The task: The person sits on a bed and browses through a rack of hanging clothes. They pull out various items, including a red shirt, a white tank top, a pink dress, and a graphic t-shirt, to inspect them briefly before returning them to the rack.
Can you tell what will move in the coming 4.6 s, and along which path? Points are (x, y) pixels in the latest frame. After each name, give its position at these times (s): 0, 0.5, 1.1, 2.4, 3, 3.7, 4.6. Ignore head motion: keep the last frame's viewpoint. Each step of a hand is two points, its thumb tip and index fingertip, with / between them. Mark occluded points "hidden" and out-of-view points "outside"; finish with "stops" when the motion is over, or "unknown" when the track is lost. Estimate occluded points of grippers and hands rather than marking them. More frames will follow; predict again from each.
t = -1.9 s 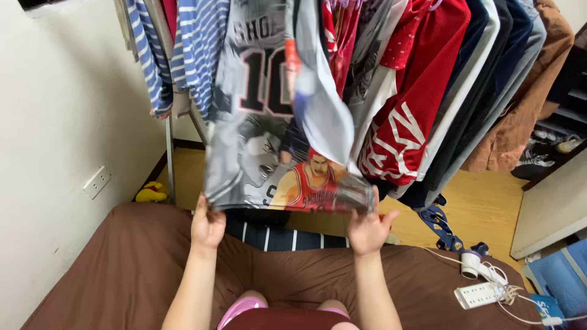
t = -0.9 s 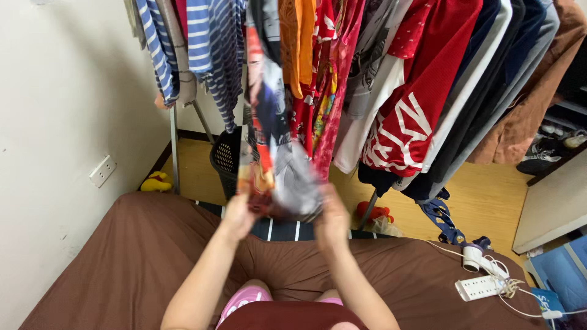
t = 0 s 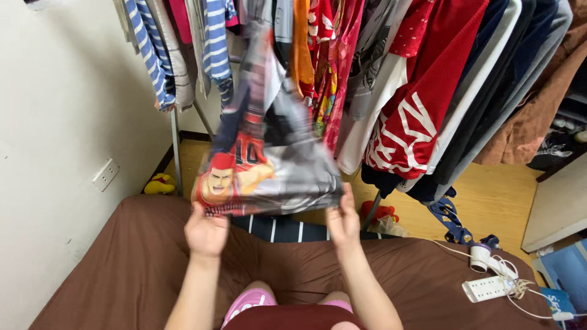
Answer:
gray basketball anime jersey: (268, 124) (270, 121) (271, 105) (248, 32) (259, 38) stops
blue and white striped t-shirt: (217, 50) (217, 50) (217, 50) (217, 50) (217, 50) outside outside
left hand: (211, 198)/(219, 182) (233, 211)/(240, 194) (220, 194)/(234, 182) outside outside (212, 70)/(210, 58) (240, 93)/(245, 103)
right hand: (335, 197)/(330, 184) (322, 209)/(327, 188) (333, 201)/(336, 184) outside outside outside outside

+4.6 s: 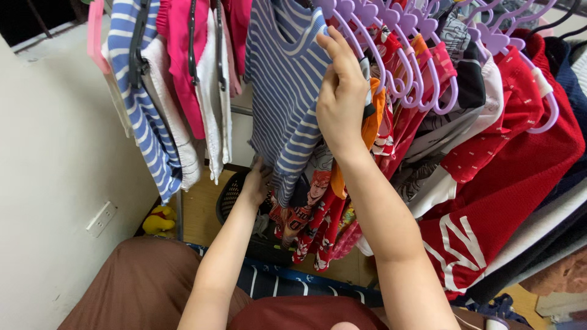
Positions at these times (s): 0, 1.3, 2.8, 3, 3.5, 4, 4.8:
blue and white striped t-shirt: (284, 96) (303, 125) (278, 146) (286, 144) (298, 147) (291, 155) (293, 173)
left hand: (259, 158)/(263, 160) (249, 210)/(255, 204) (219, 247)/(227, 244) (214, 245)/(231, 237) (190, 220)/(213, 197) (184, 244)/(213, 224) (186, 251)/(221, 229)
right hand: (334, 65)/(322, 35) (286, 208)/(276, 205) (296, 286)/(286, 249) (325, 291)/(315, 255) (367, 280)/(389, 255) (368, 299)/(376, 262) outside/(379, 302)

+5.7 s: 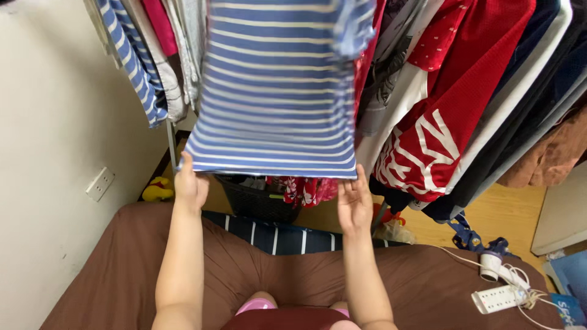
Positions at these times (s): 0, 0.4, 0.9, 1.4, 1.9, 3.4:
blue and white striped t-shirt: (275, 78) (267, 80) (270, 76) (281, 63) (279, 36) (264, 24)
left hand: (183, 154)/(203, 144) (165, 151)/(191, 131) (158, 160)/(184, 142) (201, 165)/(221, 158) (200, 145)/(204, 133) outside
right hand: (364, 180)/(358, 167) (368, 191)/(364, 172) (420, 219)/(366, 185) (386, 240)/(363, 187) (270, 238)/(257, 198) outside

